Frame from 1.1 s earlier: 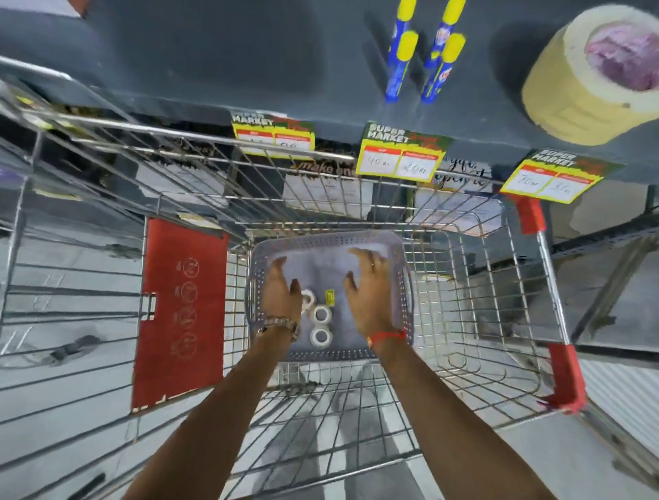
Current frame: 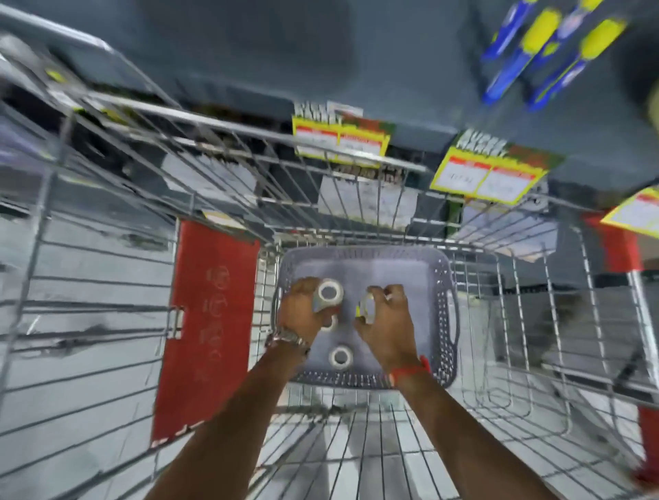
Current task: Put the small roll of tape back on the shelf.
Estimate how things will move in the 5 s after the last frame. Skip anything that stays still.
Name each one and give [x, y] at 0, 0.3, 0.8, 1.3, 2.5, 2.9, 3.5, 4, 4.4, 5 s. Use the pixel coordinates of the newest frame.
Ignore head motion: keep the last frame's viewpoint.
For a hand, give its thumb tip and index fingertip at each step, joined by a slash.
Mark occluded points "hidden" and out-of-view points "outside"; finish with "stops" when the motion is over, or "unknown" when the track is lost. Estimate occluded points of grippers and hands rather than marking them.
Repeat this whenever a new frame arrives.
small roll of clear tape: [329, 292] [334, 222] [309, 63] [313, 60] [313, 60] hidden hidden hidden hidden hidden
small roll of clear tape: [368, 307] [410, 194] [376, 62] [376, 64] [376, 64] [376, 64] hidden hidden hidden hidden
small roll of clear tape: [328, 322] [328, 322] [328, 322] [328, 322] [340, 260] [305, 38] [307, 46] [313, 45] [314, 45] [325, 42]
small roll of clear tape: [341, 357] [341, 357] [341, 357] [341, 357] [365, 295] [410, 52] [377, 57] [376, 51] [373, 48] [364, 48]
left hand: [338, 307]/[320, 285] [351, 234]/[312, 212] [328, 72]/[284, 46] [290, 249]/[291, 234] [348, 281]/[339, 243] [332, 48]/[297, 10] [333, 53]/[299, 24] [339, 52]/[303, 21] [325, 51]/outside outside
right hand: [358, 317]/[367, 289] [380, 218]/[426, 169] [362, 80]/[383, 37] [367, 257]/[360, 247] [354, 307]/[368, 277] [379, 67]/[412, 22] [367, 61]/[380, 43] [342, 55]/[375, 28] [395, 23]/[412, 3] [389, 22]/[396, 21]

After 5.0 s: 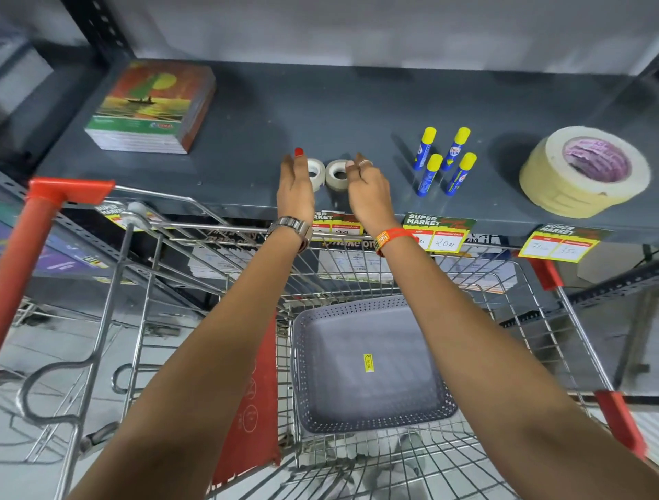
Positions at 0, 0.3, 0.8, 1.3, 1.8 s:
left hand: [297, 150]/[293, 153] [314, 157]/[296, 146] [498, 186]/[480, 161] [538, 149]/[518, 141] [521, 132]/[540, 133]
right hand: [351, 163]/[355, 158] [363, 176]/[367, 166] [534, 226]/[527, 211] outside/[653, 174] [656, 149]/[611, 143]

